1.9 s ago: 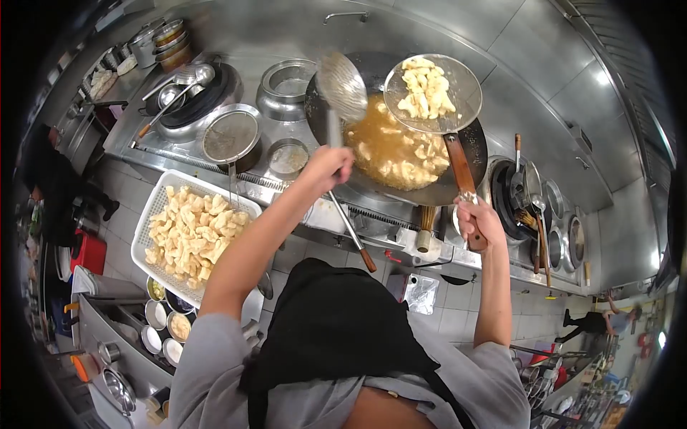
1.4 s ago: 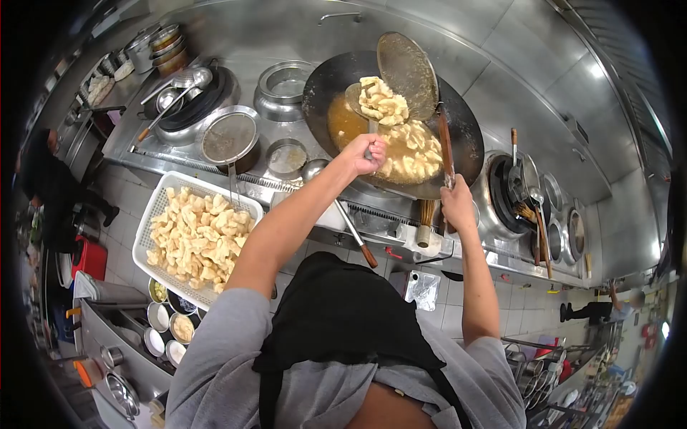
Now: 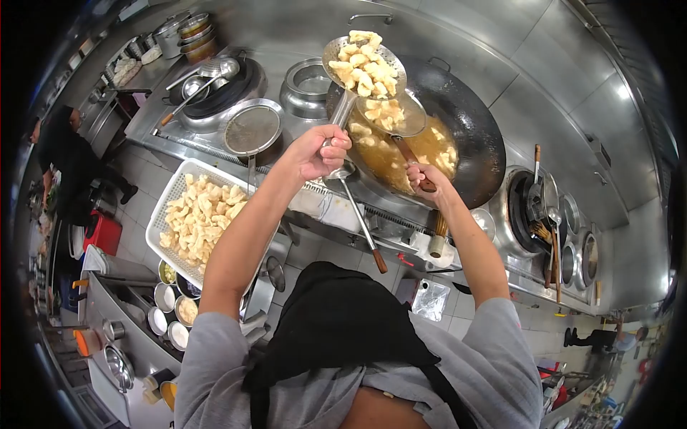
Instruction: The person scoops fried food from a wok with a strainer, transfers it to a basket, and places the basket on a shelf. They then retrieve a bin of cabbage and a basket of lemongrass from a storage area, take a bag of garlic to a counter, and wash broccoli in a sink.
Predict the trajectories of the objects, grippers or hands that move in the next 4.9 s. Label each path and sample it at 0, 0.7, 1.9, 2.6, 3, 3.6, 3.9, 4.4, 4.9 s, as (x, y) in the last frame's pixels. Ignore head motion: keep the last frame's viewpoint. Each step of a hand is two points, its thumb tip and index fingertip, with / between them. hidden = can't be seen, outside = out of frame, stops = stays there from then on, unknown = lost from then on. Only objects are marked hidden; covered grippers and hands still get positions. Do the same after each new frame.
wire strainer with wooden handle: (393, 115) (413, 115) (415, 108) (360, 80) (287, 88) (251, 127) stops
perforated steel skimmer: (364, 71) (413, 100) (302, 153) stops
fine mesh sieve with metal handle: (253, 131) (253, 131) (253, 131) (248, 129) (203, 84) (191, 68) (258, 51) (462, 78) (499, 117)
left hand: (343, 136)/(339, 134) (379, 155)/(372, 145) (317, 197)/(314, 202) (250, 171)/(243, 160) (190, 146)/(189, 135) (177, 159)/(169, 148) (247, 139)/(235, 133) (326, 177)/(317, 173) (329, 192)/(325, 195)
right hand: (411, 165)/(408, 166) (426, 159)/(430, 160) (448, 191)/(436, 189) (405, 165)/(394, 164) (319, 148)/(313, 151) (273, 175)/(272, 179) (287, 146)/(271, 160) (438, 177)/(436, 174) (493, 208)/(490, 203)

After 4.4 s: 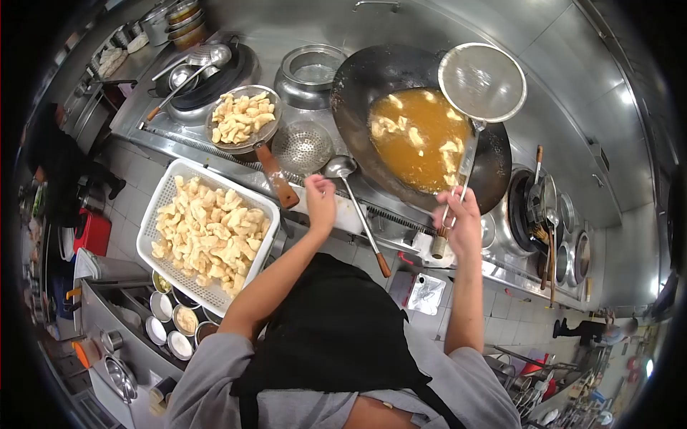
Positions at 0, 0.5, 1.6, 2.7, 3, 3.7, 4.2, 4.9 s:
perforated steel skimmer: (304, 150) (306, 149) (389, 70) (344, 57) (349, 60) (341, 53) (332, 43) (373, 56)
fine mesh sieve with metal handle: (482, 84) (516, 127) (521, 145) (517, 169) (525, 167) (508, 143) (519, 139) (531, 158)
left hand: (331, 182)/(321, 177) (332, 195)/(328, 198) (353, 114)/(344, 114) (308, 126)/(302, 127) (308, 125)/(303, 131) (304, 130)/(300, 138) (295, 121)/(292, 128) (329, 103)/(322, 109)
right hand: (456, 194)/(454, 189) (506, 225)/(503, 219) (515, 233)/(510, 230) (506, 254)/(502, 245) (508, 261)/(504, 247) (492, 211)/(487, 205) (503, 212)/(502, 221) (512, 243)/(505, 235)

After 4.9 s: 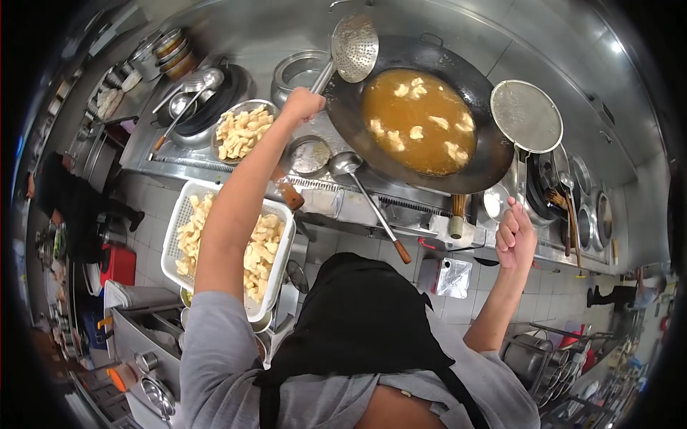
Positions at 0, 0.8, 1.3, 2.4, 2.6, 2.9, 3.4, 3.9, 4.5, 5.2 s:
perforated steel skimmer: (353, 50) (385, 70) (404, 108) (435, 138) (424, 124) (413, 109) (391, 99) (400, 93) (407, 92) (410, 64)
fine mesh sieve with metal handle: (526, 118) (527, 115) (525, 116) (481, 111) (486, 108) (502, 98) (497, 96) (462, 79) (434, 70) (495, 73)
left hand: (320, 103)/(314, 109) (343, 91)/(340, 89) (355, 124)/(351, 121) (436, 160)/(427, 157) (430, 148)/(422, 145) (419, 134)/(413, 131) (405, 114)/(402, 113) (417, 107)/(415, 106) (411, 115)/(404, 113) (398, 108)/(391, 108)
right hand: (521, 206)/(513, 199) (527, 219)/(521, 212) (522, 216)/(517, 209) (509, 214)/(504, 211) (511, 201)/(506, 198) (515, 187)/(509, 185) (517, 169)/(513, 166) (476, 125)/(477, 125) (490, 131)/(489, 133) (516, 159)/(510, 155)

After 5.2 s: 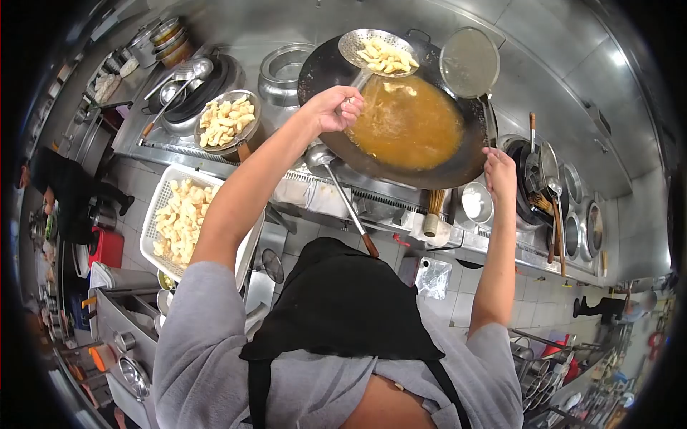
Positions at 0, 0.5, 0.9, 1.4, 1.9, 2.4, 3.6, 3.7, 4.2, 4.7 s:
wire strainer with wooden handle: (228, 122) (228, 122) (228, 122) (228, 122) (228, 122) (228, 122) (228, 122) (228, 122) (209, 98) (219, 119)
perforated steel skimmer: (378, 55) (363, 56) (342, 57) (362, 82) (365, 67) (301, 65) (286, 144) stops
fine mesh sieve with metal handle: (470, 64) (424, 87) (404, 93) (394, 51) (455, 57) (454, 72) (424, 66) (402, 54) (265, 61) (225, 133)
left hand: (360, 98)/(352, 98) (340, 100)/(330, 100) (321, 105)/(312, 104) (347, 125)/(339, 124) (347, 136)/(345, 136) (313, 142)/(307, 136) (253, 193)/(272, 185) (236, 180)/(254, 171) (220, 170)/(217, 171) (226, 171)/(225, 173)
right hand: (490, 155)/(484, 151) (445, 137)/(441, 137) (435, 144)/(428, 140) (443, 144)/(437, 145) (477, 159)/(470, 155) (479, 168)/(471, 163) (461, 157)/(449, 156) (445, 149)/(434, 148) (297, 127)/(292, 130) (289, 174)/(294, 178)

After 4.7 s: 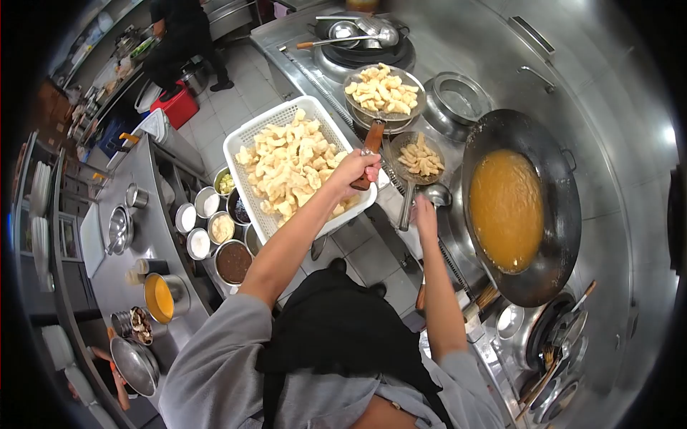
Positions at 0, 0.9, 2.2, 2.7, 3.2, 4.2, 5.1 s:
wire strainer with wooden handle: (383, 95) (311, 125) (232, 115) (247, 88) (377, 80) (389, 103) (389, 103)
perforated steel skimmer: (416, 160) (416, 160) (416, 160) (416, 160) (416, 160) (427, 157) (293, 139)
long steel ladle with wooden grip: (433, 231) (435, 228) (369, 198) (428, 196) (443, 235) (450, 281) (400, 216)
left hand: (380, 157)/(375, 156) (316, 290)/(309, 282) (276, 255)/(264, 248) (262, 223)/(250, 212) (383, 155)/(382, 162) (422, 214)/(419, 215) (295, 268)/(286, 262)
right hand: (417, 198)/(414, 201) (429, 296)/(430, 288) (388, 255)/(387, 243) (426, 267)/(429, 255) (425, 288)/(431, 281) (435, 329)/(439, 321) (412, 283)/(407, 270)

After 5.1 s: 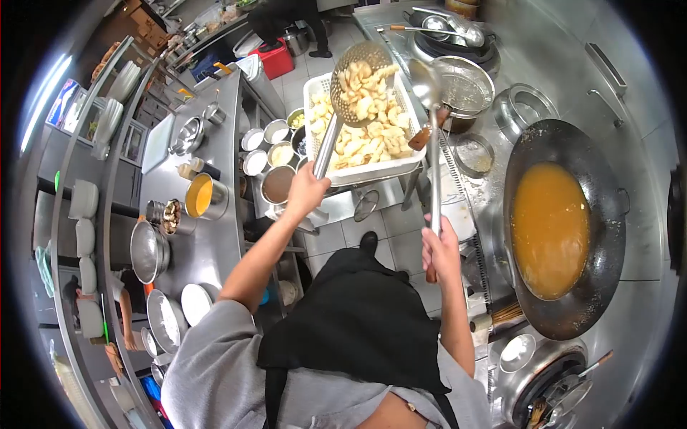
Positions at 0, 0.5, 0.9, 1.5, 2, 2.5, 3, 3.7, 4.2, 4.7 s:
wire strainer with wooden handle: (459, 87) (459, 87) (459, 87) (459, 87) (454, 82) (445, 70) (439, 89) (440, 95) stops
perforated steel skimmer: (362, 86) (332, 69) (455, 83) (481, 161) (481, 154) stops
fine mesh sieve with metal handle: (463, 98) (463, 98) (463, 98) (463, 98) (463, 98) (503, 100) (449, 81) stops
long steel ladle with wooden grip: (435, 166) (408, 156) (479, 183) (474, 201) (459, 198) stops
left hand: (325, 180)/(320, 174) (324, 165)/(317, 162) (411, 167)/(405, 162) (466, 194)/(461, 203) (421, 129)/(414, 126) (431, 119)/(432, 125) (410, 130)/(408, 138) (273, 231)/(274, 225) (266, 235)/(267, 225) (261, 179)/(265, 174)
right hand: (426, 230)/(427, 219) (407, 219)/(411, 209) (448, 242)/(456, 235) (457, 238)/(467, 232) (457, 147)/(447, 150) (472, 146)/(470, 151) (447, 129)/(440, 133) (430, 211)/(435, 206) (395, 172)/(388, 172) (449, 248)/(461, 245)

